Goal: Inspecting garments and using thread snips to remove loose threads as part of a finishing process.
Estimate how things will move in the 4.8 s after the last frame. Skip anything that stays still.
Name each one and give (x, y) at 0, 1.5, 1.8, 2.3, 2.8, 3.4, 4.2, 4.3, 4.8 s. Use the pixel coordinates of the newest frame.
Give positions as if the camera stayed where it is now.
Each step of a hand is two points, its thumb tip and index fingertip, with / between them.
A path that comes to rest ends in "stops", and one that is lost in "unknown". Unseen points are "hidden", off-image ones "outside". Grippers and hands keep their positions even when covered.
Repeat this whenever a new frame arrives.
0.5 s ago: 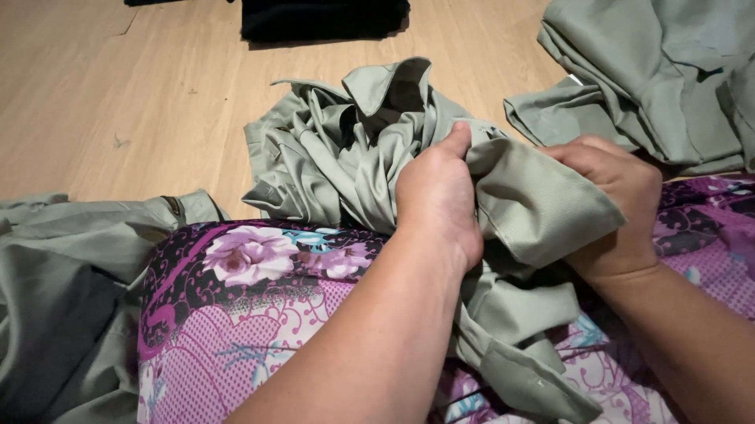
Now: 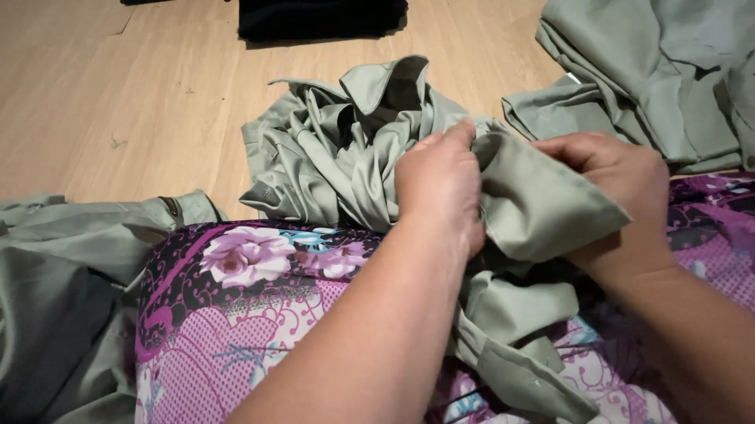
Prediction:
crumpled sage green shirt: (381, 177) (403, 178) (405, 178) (406, 178) (406, 179) (406, 179) (407, 177) (407, 178) (389, 174)
metal thread snips: hidden (519, 126) (520, 125) (521, 127) (523, 129) (527, 127) (530, 126) (531, 125) (552, 124)
left hand: (472, 124)/(460, 130) (502, 121)/(503, 129) (503, 122)/(503, 127) (506, 123)/(505, 130) (501, 122)/(495, 123) (513, 121)/(505, 124) (517, 119)/(506, 123) (517, 119)/(506, 123) (431, 99)/(461, 101)
right hand: (538, 176)/(526, 162) (559, 181)/(548, 160) (562, 181)/(552, 164) (561, 182)/(550, 162) (564, 181)/(554, 163) (567, 176)/(556, 158) (567, 176)/(558, 161) (569, 178)/(560, 162) (543, 166)/(542, 137)

